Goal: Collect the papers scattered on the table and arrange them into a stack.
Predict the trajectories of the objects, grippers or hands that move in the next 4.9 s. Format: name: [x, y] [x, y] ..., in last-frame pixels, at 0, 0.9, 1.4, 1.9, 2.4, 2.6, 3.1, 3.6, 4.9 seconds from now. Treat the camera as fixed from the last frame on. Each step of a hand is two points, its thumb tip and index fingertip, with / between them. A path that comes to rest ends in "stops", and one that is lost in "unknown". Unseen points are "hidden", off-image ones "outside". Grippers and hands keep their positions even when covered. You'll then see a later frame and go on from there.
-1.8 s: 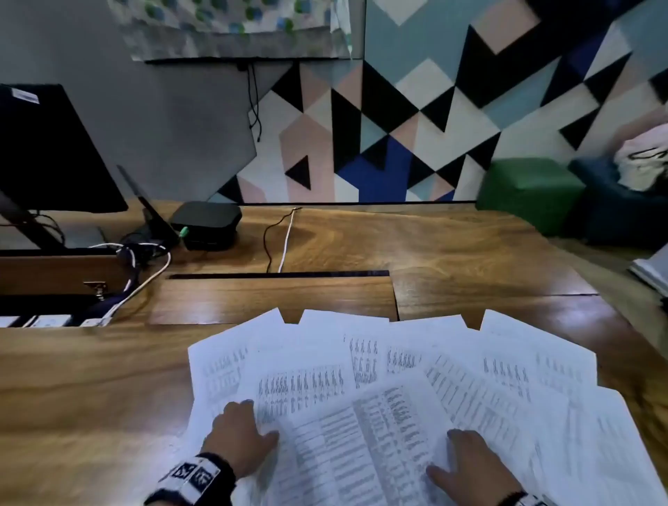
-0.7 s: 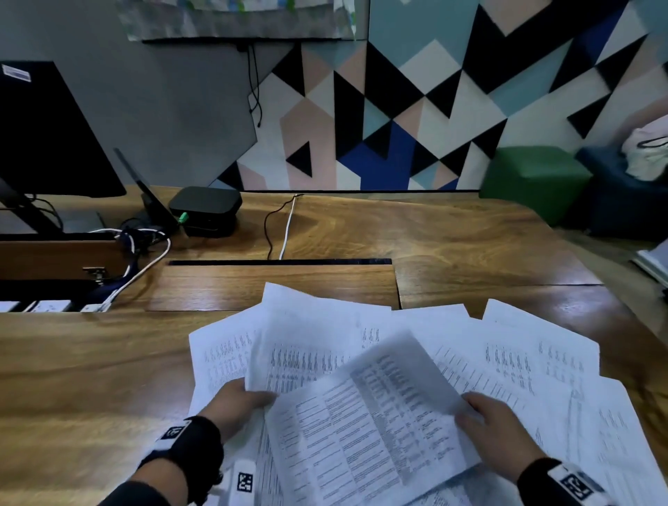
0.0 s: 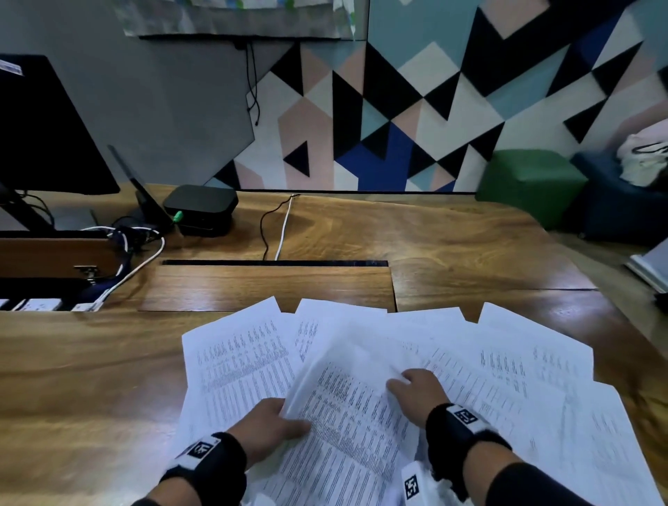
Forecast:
stack of white printed papers: [339, 423] [267, 415] [284, 418] [272, 424] [299, 417] [302, 415] [297, 411] [318, 409] [327, 425]
left hand: [314, 423]/[305, 428] [220, 416]/[215, 414] [225, 415]/[224, 420] [227, 423]/[227, 426] [234, 437]/[231, 430] [240, 410]/[249, 416] [250, 420]/[253, 409] [275, 415]/[277, 407] [280, 435]/[282, 429]
right hand: [389, 381]/[406, 389] [462, 422]/[466, 428] [348, 418]/[369, 418] [444, 356]/[442, 354] [383, 376]/[381, 384] [358, 416]/[361, 413] [411, 417]/[465, 418] [456, 453]/[465, 462] [469, 428]/[473, 427]

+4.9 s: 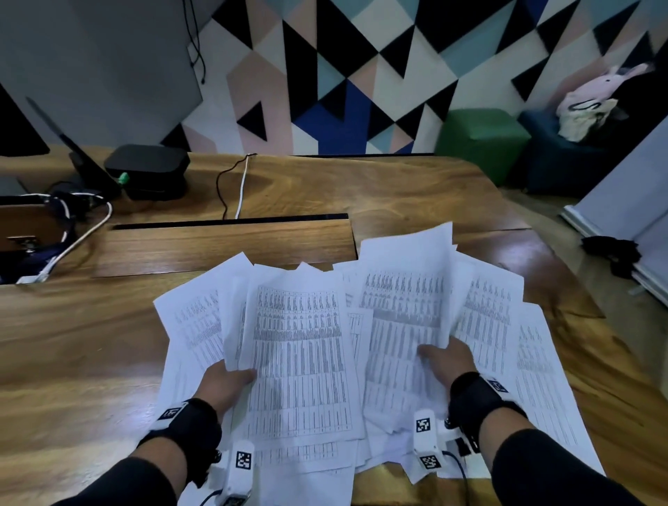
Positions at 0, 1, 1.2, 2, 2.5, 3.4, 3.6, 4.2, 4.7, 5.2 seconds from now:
stack of white printed papers: [297, 360] [285, 383] [316, 365] [296, 377] [287, 378] [290, 383] [293, 385] [288, 391] stops
left hand: [253, 373]/[255, 368] [238, 396]/[244, 390] [250, 390]/[248, 391] [239, 374]/[230, 371] [228, 378]/[223, 371] [249, 359]/[239, 366] [234, 393]/[232, 384] [227, 390]/[230, 381] stops
right hand: [421, 346]/[424, 346] [425, 310]/[428, 306] [397, 370]/[401, 371] [484, 233]/[484, 234] [457, 292]/[452, 292] [325, 370]/[347, 359] [358, 332]/[378, 336] [399, 345]/[409, 348] [398, 366]/[437, 363] [410, 253]/[413, 255]

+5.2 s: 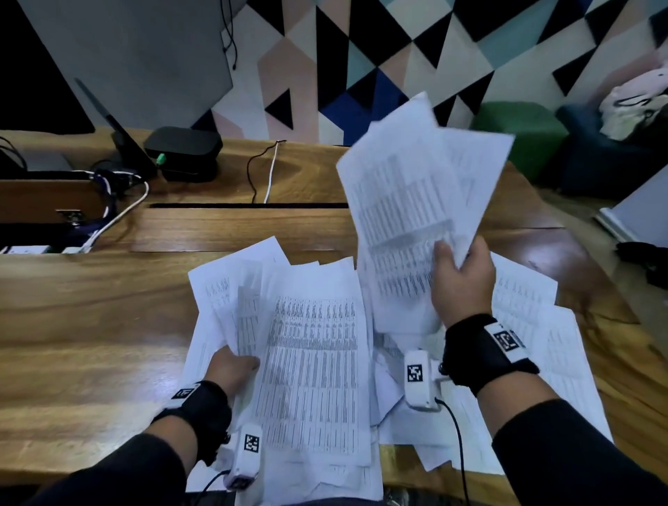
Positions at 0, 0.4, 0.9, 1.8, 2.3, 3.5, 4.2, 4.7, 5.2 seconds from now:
stack of white printed papers: [311, 370] [317, 379] [317, 373] [310, 372] [310, 372] [309, 373] [325, 365] stops
left hand: [252, 365]/[254, 358] [255, 369]/[256, 366] [276, 358]/[265, 353] [262, 362]/[256, 357] [262, 363]/[258, 357] [261, 363]/[263, 364] [291, 340]/[279, 348] [275, 363]/[270, 360] [275, 361]/[271, 361]
right hand: [444, 242]/[446, 244] [405, 295]/[408, 290] [375, 345]/[392, 363] [507, 367]/[514, 362] [455, 378]/[518, 374] [502, 284]/[500, 286] [356, 387]/[376, 374] [515, 372]/[547, 378] [517, 396]/[566, 418]

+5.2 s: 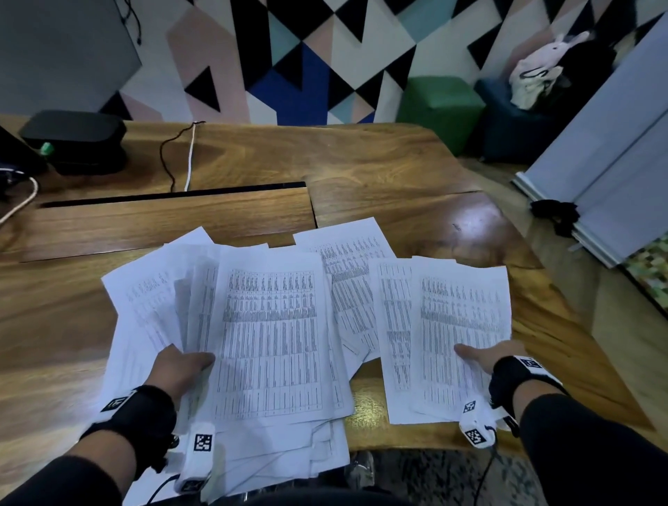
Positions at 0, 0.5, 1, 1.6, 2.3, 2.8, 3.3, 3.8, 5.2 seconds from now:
stack of white printed papers: [271, 349] [270, 347] [269, 343] [270, 342] [265, 360] [268, 353] [279, 332] [302, 330] [340, 334]
left hand: [211, 357]/[207, 357] [211, 356]/[206, 355] [211, 356]/[206, 354] [208, 359]/[207, 356] [212, 357]/[208, 356] [221, 349]/[216, 346] [218, 336]/[227, 327] [247, 320]/[244, 318] [134, 285]/[152, 272]
right hand: [447, 347]/[489, 358] [423, 345]/[456, 352] [428, 335]/[430, 335] [384, 315]/[406, 308] [339, 288]/[342, 282] [297, 347]/[308, 338] [334, 309]/[342, 293] [344, 325]/[341, 312] [375, 335]/[376, 330]

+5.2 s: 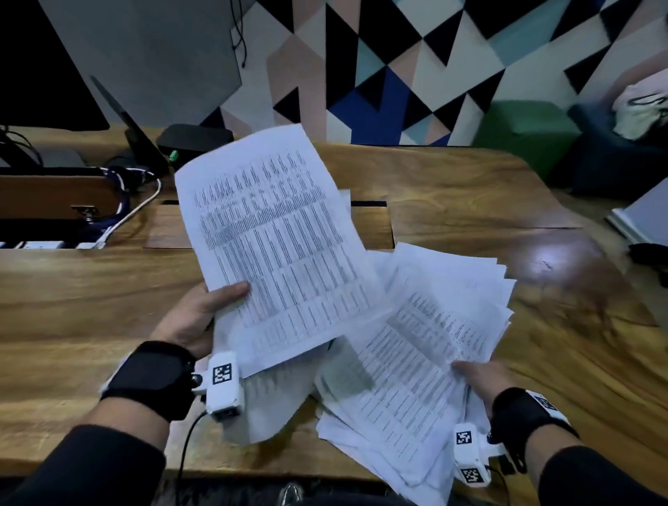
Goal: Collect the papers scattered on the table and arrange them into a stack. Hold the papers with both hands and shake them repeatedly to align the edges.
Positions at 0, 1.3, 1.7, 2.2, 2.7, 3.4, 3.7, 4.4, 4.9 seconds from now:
stack of white printed papers: [412, 360] [391, 352] [399, 314] [400, 182] [382, 225] [370, 250] [365, 260] [348, 271] [360, 348]
left hand: [251, 285]/[262, 274] [353, 355]/[327, 331] [334, 324]/[322, 316] [331, 254]/[331, 250] [321, 268]/[313, 260] [313, 284]/[306, 260] [321, 285]/[316, 284] [314, 281]/[314, 275] [251, 319]/[282, 323]
right hand: [451, 368]/[452, 363] [424, 377]/[426, 371] [436, 333]/[437, 326] [456, 258]/[467, 243] [433, 273]/[444, 250] [414, 286]/[420, 263] [403, 284]/[414, 275] [434, 298]/[422, 301] [425, 367]/[421, 353]

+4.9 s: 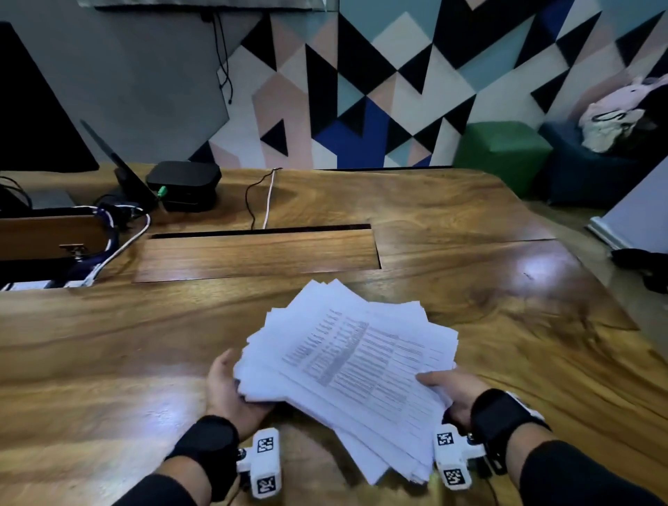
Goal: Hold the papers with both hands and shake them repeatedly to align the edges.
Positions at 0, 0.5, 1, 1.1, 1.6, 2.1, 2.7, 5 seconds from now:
stack of white printed papers: [350, 370] [354, 396] [347, 265] [347, 262] [345, 293] [347, 301] [333, 312] [330, 343]
left hand: [240, 348]/[270, 350] [269, 392]/[273, 383] [258, 310]/[259, 302] [255, 309]/[253, 303] [256, 319]/[253, 307] [257, 325]/[254, 309] [258, 339]/[257, 329] [242, 325]/[249, 320]
right hand: [415, 386]/[411, 372] [444, 375]/[432, 379] [433, 306]/[434, 301] [435, 306]/[437, 298] [437, 315]/[436, 317] [432, 316]/[433, 320] [414, 272]/[424, 248] [444, 286]/[396, 297]

